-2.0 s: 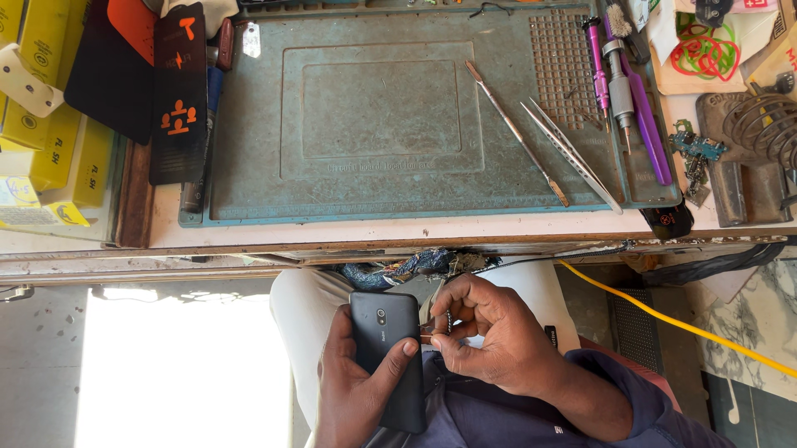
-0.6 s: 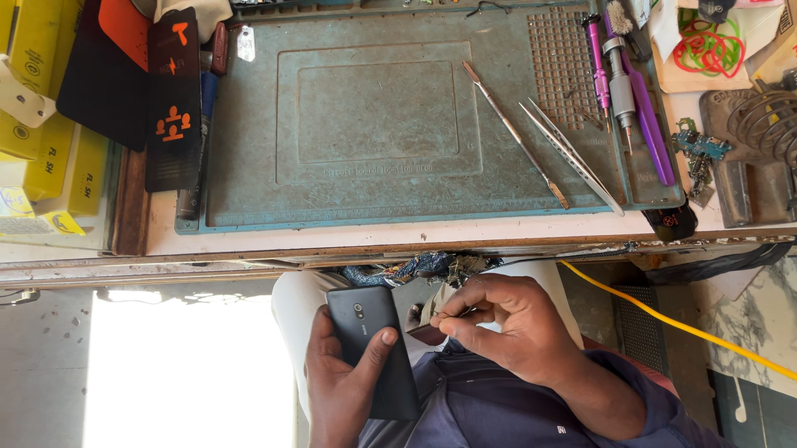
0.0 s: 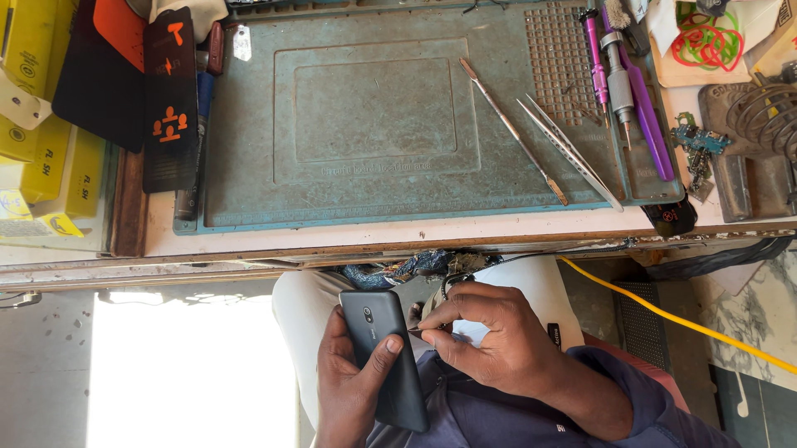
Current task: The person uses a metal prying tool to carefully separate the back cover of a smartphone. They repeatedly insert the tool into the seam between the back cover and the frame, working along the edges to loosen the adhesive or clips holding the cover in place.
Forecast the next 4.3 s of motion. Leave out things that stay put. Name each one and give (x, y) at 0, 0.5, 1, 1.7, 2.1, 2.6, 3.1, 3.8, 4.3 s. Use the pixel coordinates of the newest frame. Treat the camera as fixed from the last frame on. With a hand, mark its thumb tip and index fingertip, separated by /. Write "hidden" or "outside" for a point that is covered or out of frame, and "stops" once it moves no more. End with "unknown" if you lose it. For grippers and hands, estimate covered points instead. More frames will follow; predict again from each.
black smartphone: (385, 361) (386, 358) (387, 354) (389, 359) (394, 361) (394, 359) (398, 365) (397, 366) (403, 371)
small metal prying tool: (415, 330) (419, 329) (419, 326) (424, 308) (415, 314) (416, 312) (417, 312) (420, 313) (424, 309)
left hand: (400, 335)/(376, 300) (410, 338)/(378, 311) (414, 333)/(379, 315) (399, 327)/(383, 301) (403, 328)/(389, 303) (404, 330)/(388, 303) (404, 331)/(395, 306) (410, 336)/(392, 308) (422, 346)/(403, 312)
right hand: (429, 338)/(429, 329) (434, 339)/(431, 325) (430, 333)/(432, 323) (443, 310)/(433, 288) (434, 308)/(428, 294) (433, 318)/(432, 308) stops

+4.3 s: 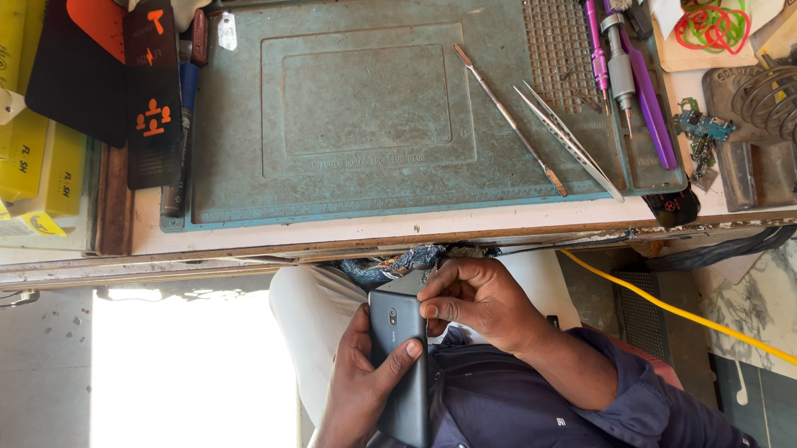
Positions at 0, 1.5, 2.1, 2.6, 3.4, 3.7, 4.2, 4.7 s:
small metal prying tool: (420, 302) (414, 334) (423, 335) (429, 322) (426, 340) (417, 336) (427, 316) (414, 316)
left hand: (419, 340)/(400, 306) (417, 342)/(385, 327) (427, 348)/(389, 315) (416, 342)/(394, 307) (417, 344)/(393, 313) (420, 347)/(392, 318) (414, 340)/(367, 310) (401, 337)/(387, 310)
right hand: (430, 308)/(425, 298) (433, 331)/(420, 320) (440, 333)/(429, 325) (438, 315)/(432, 305) (433, 334)/(430, 326) (435, 329)/(421, 322) (437, 310)/(428, 297) (432, 311)/(431, 301)

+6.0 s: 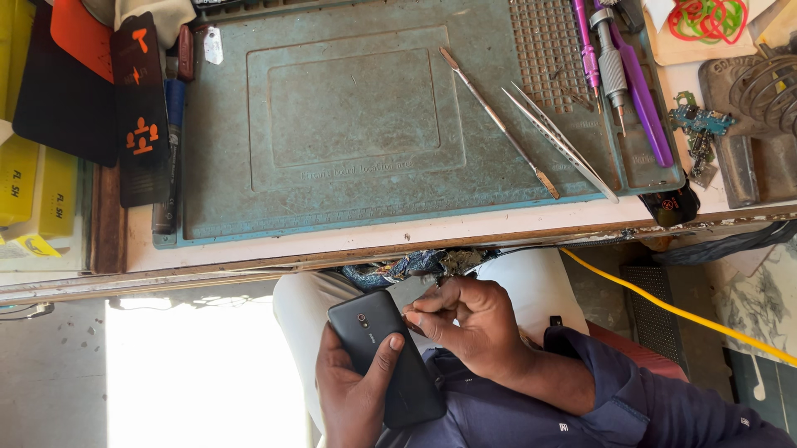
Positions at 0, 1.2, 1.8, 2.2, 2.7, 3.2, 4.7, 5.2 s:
small metal prying tool: (406, 314) (408, 319) (404, 333) (396, 335) (408, 325) (398, 331) (388, 339) (404, 324)
left hand: (398, 336)/(371, 315) (360, 339)/(359, 323) (361, 338)/(372, 319) (358, 332)/(371, 324) (360, 337)/(365, 325) (359, 334)/(363, 321) (368, 334)/(363, 324) (370, 333)/(373, 324)
right hand: (422, 322)/(423, 312) (423, 318)/(418, 309) (421, 332)/(410, 321) (413, 331)/(402, 317) (419, 324)/(410, 313) (413, 332)/(404, 322) (403, 342)/(406, 335) (422, 332)/(418, 320)

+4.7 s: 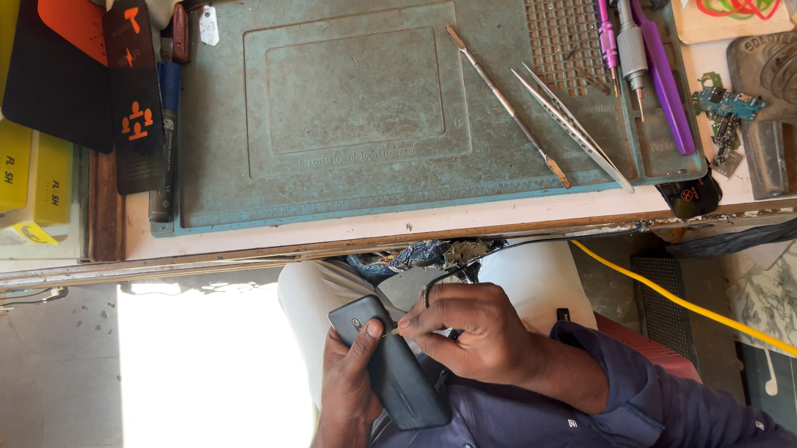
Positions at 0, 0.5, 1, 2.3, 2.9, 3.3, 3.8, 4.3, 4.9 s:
black smartphone: (389, 362) (389, 360) (389, 360) (386, 364) (382, 359) (382, 350) (384, 347) (390, 350) (386, 356)
small metal prying tool: (395, 331) (411, 316) (412, 323) (398, 317) (422, 292) hidden hidden hidden hidden
right hand: (410, 335)/(413, 328) (430, 325)/(426, 313) (425, 328)/(418, 315) (415, 317)/(407, 305) (435, 307)/(425, 290) (490, 270)/(488, 244) (627, 67)/(639, 52) (600, 54)/(615, 55) (596, 58)/(616, 50)

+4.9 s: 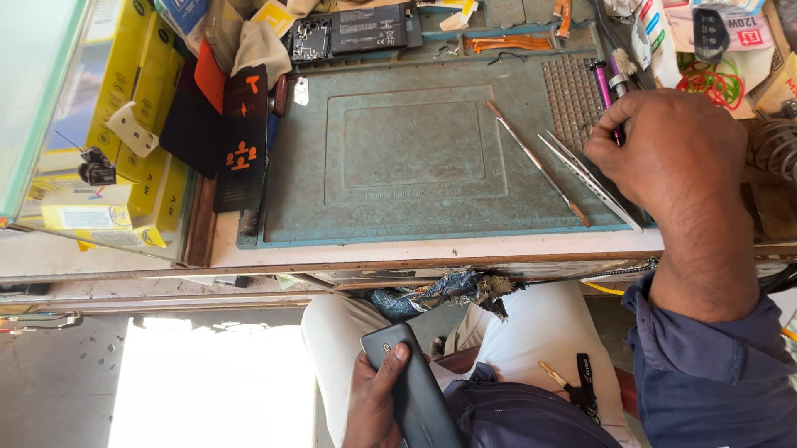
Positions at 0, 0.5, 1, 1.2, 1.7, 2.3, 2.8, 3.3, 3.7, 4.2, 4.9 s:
small metal prying tool: hidden hidden hidden (625, 146) (524, 251) (425, 353) (420, 366) (423, 358) (426, 361) (416, 363) (407, 366)
left hand: (403, 347)/(407, 343) (407, 349)/(409, 349) (407, 349)/(412, 349) (408, 354)/(412, 351) (405, 363)/(410, 353) (397, 359)/(402, 353) (393, 363)/(402, 354) (397, 365)/(406, 356) (401, 362)/(408, 357) (384, 361)/(391, 347) (377, 368)/(383, 355)
right hand: (595, 138)/(610, 133) (602, 143)/(614, 141) (654, 165)/(668, 170) (637, 160)/(646, 155) (506, 320)/(491, 284) (442, 355)/(422, 349) (435, 365)/(428, 368) (439, 360)/(424, 351) (438, 357)/(424, 356) (431, 367)/(420, 363) (419, 374)/(410, 368)

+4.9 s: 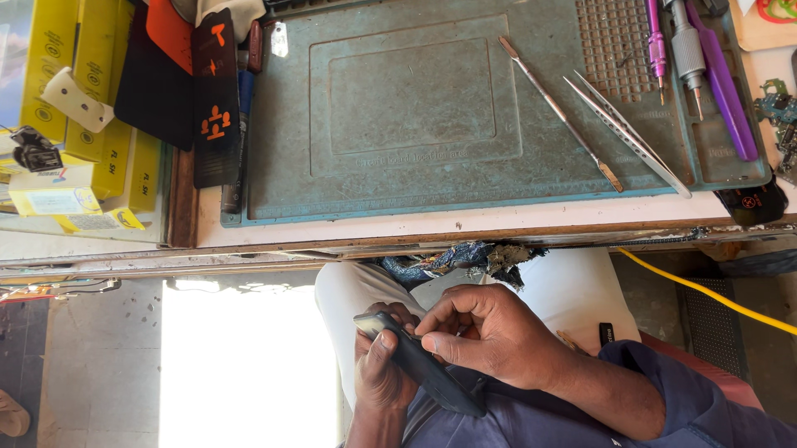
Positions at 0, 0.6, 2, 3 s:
black smartphone: (418, 363) (401, 361) (424, 365) (410, 363)
small metal prying tool: (416, 337) (425, 344) hidden (423, 320)
left hand: (386, 337)/(393, 322) (402, 349)/(399, 335) (418, 345)/(423, 333) (408, 334)/(408, 319)
right hand: (430, 345)/(420, 339) (443, 362)/(439, 345) (448, 341)/(441, 343) (449, 321)/(430, 318)

